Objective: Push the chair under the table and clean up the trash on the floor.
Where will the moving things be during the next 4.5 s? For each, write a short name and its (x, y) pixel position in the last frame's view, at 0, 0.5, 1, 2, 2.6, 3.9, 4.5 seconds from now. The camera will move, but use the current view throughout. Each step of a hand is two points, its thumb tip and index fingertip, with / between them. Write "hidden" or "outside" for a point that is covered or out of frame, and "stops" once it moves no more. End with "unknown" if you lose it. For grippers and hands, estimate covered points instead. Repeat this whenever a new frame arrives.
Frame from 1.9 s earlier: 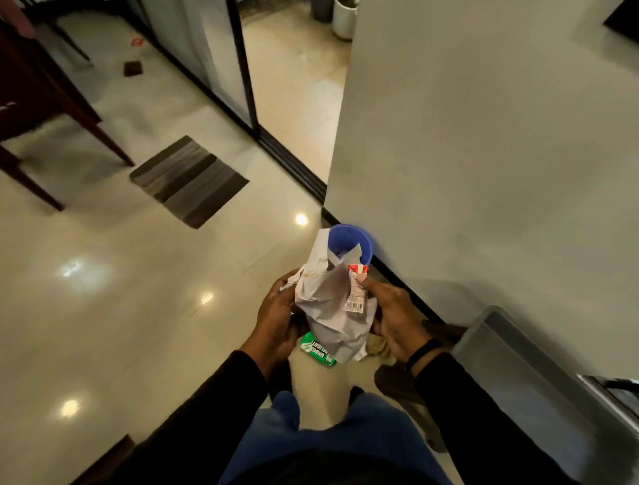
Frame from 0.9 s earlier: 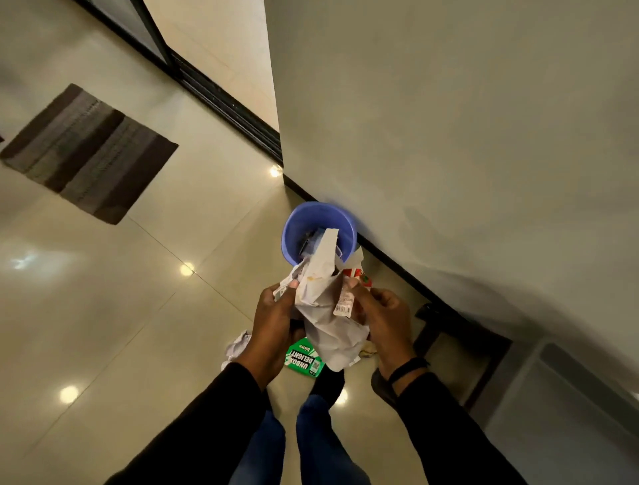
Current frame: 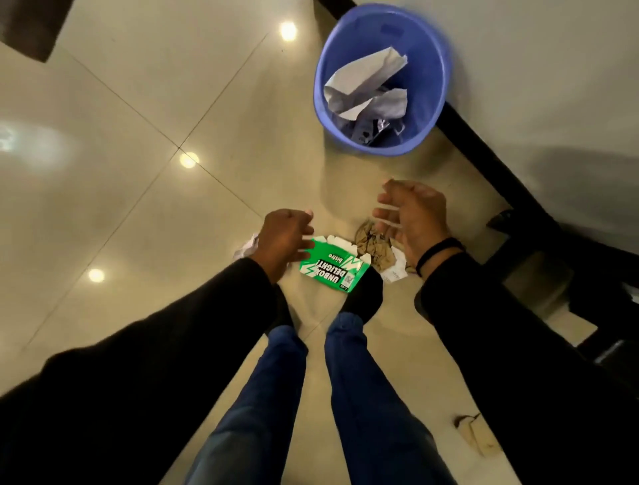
flattened green carton: (333, 264) (333, 264) (327, 270) (341, 208) (386, 96) hidden hidden
crumpled white paper with clear plastic: (248, 246) (248, 246) (278, 248) (338, 141) (380, 42) (373, 119) (373, 119)
small crumpled brown paper: (373, 243) (373, 243) (373, 243) (373, 243) (373, 243) (327, 244) (257, 270)
brown paper bag with purple print: (399, 260) (399, 260) (399, 260) (399, 260) (399, 260) (357, 219) (285, 225)
left hand: (311, 214)/(312, 222) (264, 273)/(236, 248) (296, 254)/(276, 259) (329, 153)/(316, 132) (374, 69)/(347, 30) (322, 239)/(318, 245) (261, 271)/(256, 273)
right hand: (381, 183)/(384, 190) (275, 262)/(289, 253) (294, 245)/(302, 244) (342, 148)/(361, 133) (415, 43)/(430, 41) (353, 243)/(386, 216) (282, 249)/(308, 212)

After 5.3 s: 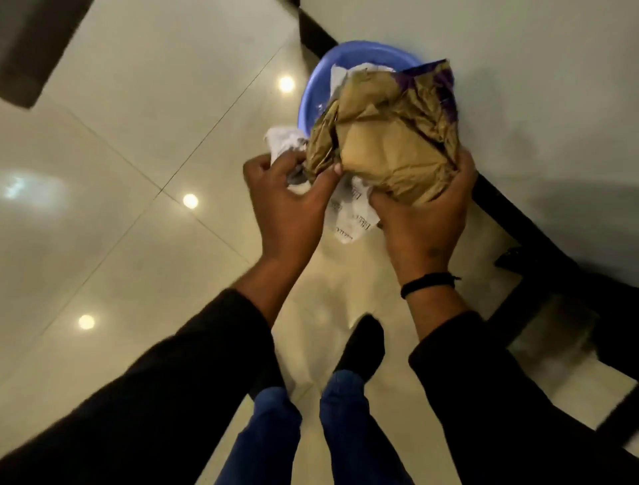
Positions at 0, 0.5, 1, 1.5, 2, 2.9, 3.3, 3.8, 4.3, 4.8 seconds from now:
small crumpled brown paper: (321, 145) (343, 149) hidden hidden hidden hidden hidden hidden hidden hidden
brown paper bag with purple print: (397, 135) (379, 102) (372, 109) (375, 112) (375, 112) (375, 112) (375, 112) hidden hidden hidden
flat brown paper bag: outside outside outside outside outside outside outside outside (450, 451) outside
left hand: (337, 168)/(319, 162) (336, 132)/(325, 133) (340, 128)/(325, 107) unknown
right hand: (367, 187)/(458, 150) (378, 138)/(406, 87) (378, 142)/(421, 79) unknown

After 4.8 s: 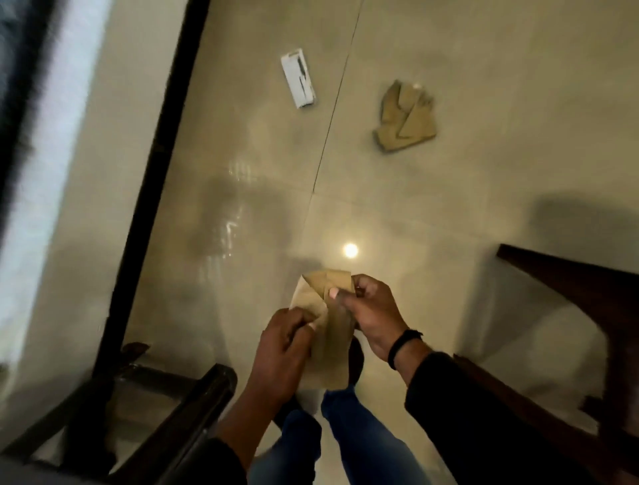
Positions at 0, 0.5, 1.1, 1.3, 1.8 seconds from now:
flat brown paper bag: (324, 325) (383, 173) (410, 116) (401, 125) (386, 153)
folded crumpled brown paper: (405, 118) (405, 118) (405, 118) (405, 118) (391, 114)
left hand: (316, 328)/(318, 328) (362, 121)/(337, 82) (363, 47)/(357, 52) (349, 77)/(345, 81) (313, 87)/(292, 85)
right hand: (330, 292)/(332, 290) (384, 95)/(388, 76) (425, 43)/(426, 50) (403, 73)/(410, 78) (394, 98)/(405, 105)

